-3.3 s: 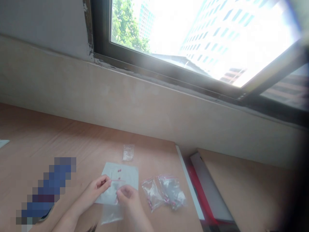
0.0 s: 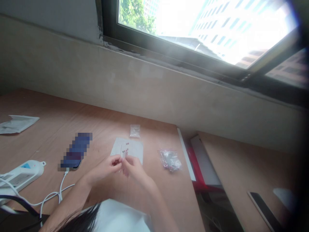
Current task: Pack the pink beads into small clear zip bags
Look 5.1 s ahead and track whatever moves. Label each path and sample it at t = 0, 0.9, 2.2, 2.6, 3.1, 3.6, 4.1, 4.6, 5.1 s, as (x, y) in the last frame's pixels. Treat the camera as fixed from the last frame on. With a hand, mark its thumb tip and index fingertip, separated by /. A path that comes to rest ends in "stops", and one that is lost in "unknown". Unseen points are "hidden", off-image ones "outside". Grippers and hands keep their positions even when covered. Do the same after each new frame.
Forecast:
small clear zip bag: (124, 164) (127, 158) (118, 157) (117, 157) (120, 157) (121, 168) (122, 170) (126, 170) (129, 151)
left hand: (126, 163)/(126, 168) (121, 155)/(119, 162) (113, 152)/(110, 158) (113, 153)/(111, 159) (106, 151)/(107, 158) (120, 156)/(119, 162) (121, 156)/(119, 163) (126, 155)/(124, 162) (116, 149)/(118, 151)
right hand: (123, 158)/(123, 168) (128, 156)/(128, 158) (124, 158)/(123, 160) (124, 158)/(124, 154) (129, 155)/(130, 156) (131, 156)/(132, 158) (128, 157)/(129, 159) (128, 155)/(130, 158) (133, 148)/(134, 151)

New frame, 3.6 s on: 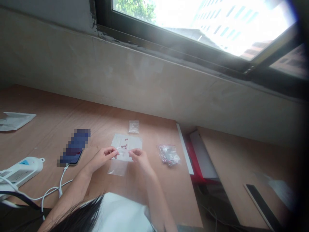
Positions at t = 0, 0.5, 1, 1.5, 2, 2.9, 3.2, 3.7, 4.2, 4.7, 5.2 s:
small clear zip bag: (119, 164) (121, 165) (124, 165) (127, 147) (134, 125) stops
small clear zip bag: hidden hidden hidden hidden hidden (165, 155) (133, 151) (124, 159) (124, 157) (124, 155) (115, 154)
left hand: (118, 152)/(117, 158) (120, 152)/(118, 158) (124, 151)/(123, 158) (115, 145)/(117, 147) (114, 150)/(115, 153) (113, 150)/(113, 152) (125, 151)/(125, 157) (124, 157)/(125, 163) (123, 157)/(119, 165) (121, 155)/(118, 163) (109, 153)/(107, 160)
right hand: (130, 151)/(130, 154) (127, 152)/(128, 155) (127, 151)/(129, 154) (132, 144)/(133, 147) (137, 125)/(139, 124) (172, 154)/(171, 151) (140, 156)/(135, 151) (125, 153)/(125, 157) (128, 155)/(127, 158) (129, 154)/(126, 155) (125, 151)/(126, 151)

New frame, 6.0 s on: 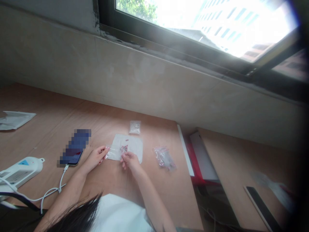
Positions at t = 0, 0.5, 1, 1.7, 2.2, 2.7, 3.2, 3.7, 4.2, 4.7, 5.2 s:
small clear zip bag: (114, 153) (118, 154) (123, 163) (126, 166) (123, 164) (136, 126) stops
small clear zip bag: hidden hidden hidden hidden hidden hidden hidden (160, 156) (131, 156) (128, 157) (126, 157)
left hand: (110, 148)/(109, 153) (109, 150)/(107, 160) (124, 148)/(121, 154) (126, 151)/(123, 158) (122, 148)/(119, 156) (117, 151)/(117, 153) (116, 151)/(116, 153) (116, 152)/(116, 153) (130, 152)/(131, 158) (129, 154)/(129, 160) (128, 153)/(127, 158)
right hand: (123, 155)/(123, 156) (129, 151)/(128, 152) (131, 151)/(131, 152) (128, 152)/(129, 154) (129, 152)/(129, 156) (139, 126)/(140, 127) (164, 148)/(166, 150) (166, 156)/(164, 157) (133, 152)/(133, 158) (128, 152)/(129, 157) (128, 152)/(128, 156)

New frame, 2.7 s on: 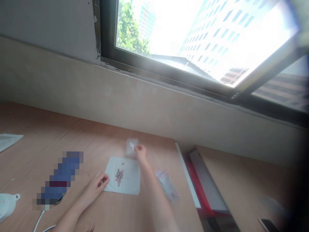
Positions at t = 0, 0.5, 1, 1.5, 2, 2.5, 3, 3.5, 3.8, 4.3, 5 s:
small clear zip bag: hidden hidden (158, 183) (125, 189) (121, 190) (120, 190) (118, 191) (119, 189) (120, 183) (114, 189) (107, 183)
left hand: (109, 180)/(109, 182) (108, 180)/(108, 182) (108, 181)/(109, 182) (125, 184)/(125, 191) (123, 187)/(122, 194) (122, 185)/(121, 192) (120, 183)/(118, 194) (120, 188)/(118, 195) (117, 183)/(112, 188) (108, 182)/(108, 189) (101, 179)/(96, 187)
right hand: (135, 147)/(136, 147) (163, 172)/(165, 175) (166, 182)/(163, 183) (128, 183)/(127, 191) (122, 182)/(123, 190) (122, 183)/(122, 188) (120, 186)/(120, 190) (120, 185)/(124, 191) (124, 183)/(125, 185) (120, 186)/(119, 185) (117, 182)/(118, 185)

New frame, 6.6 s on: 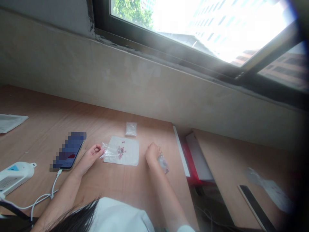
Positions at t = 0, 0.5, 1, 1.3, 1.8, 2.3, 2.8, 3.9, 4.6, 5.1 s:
small clear zip bag: (111, 151) (111, 152) (113, 152) (115, 152) (120, 165) (118, 163) (118, 168) (132, 128) stops
left hand: (105, 150)/(104, 149) (105, 150)/(104, 150) (107, 150)/(105, 149) (109, 150)/(106, 149) (109, 151)/(110, 156) (116, 153)/(116, 157) (119, 155)/(118, 162) (112, 151)/(112, 155) stops
right hand: (152, 147)/(150, 147) (147, 149)/(144, 149) (132, 151)/(130, 150) (127, 150)/(125, 153) (126, 153)/(124, 152) (126, 154)/(128, 157) (122, 154)/(123, 157) (135, 127)/(136, 128) (156, 155)/(159, 158) unknown

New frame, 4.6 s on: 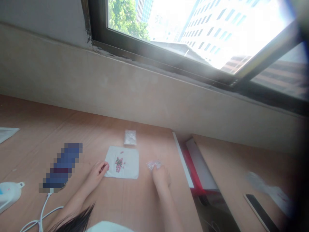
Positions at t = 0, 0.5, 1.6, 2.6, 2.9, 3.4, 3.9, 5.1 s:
small clear zip bag: hidden hidden (119, 172) (107, 169) (107, 168) (108, 167) (111, 164) (114, 163)
left hand: (108, 166)/(108, 169) (107, 166)/(108, 170) (117, 170)/(112, 182) (102, 167)/(100, 174) (100, 167)/(97, 176) (104, 160)/(100, 168) (107, 157)/(102, 164) (112, 159)/(111, 159)

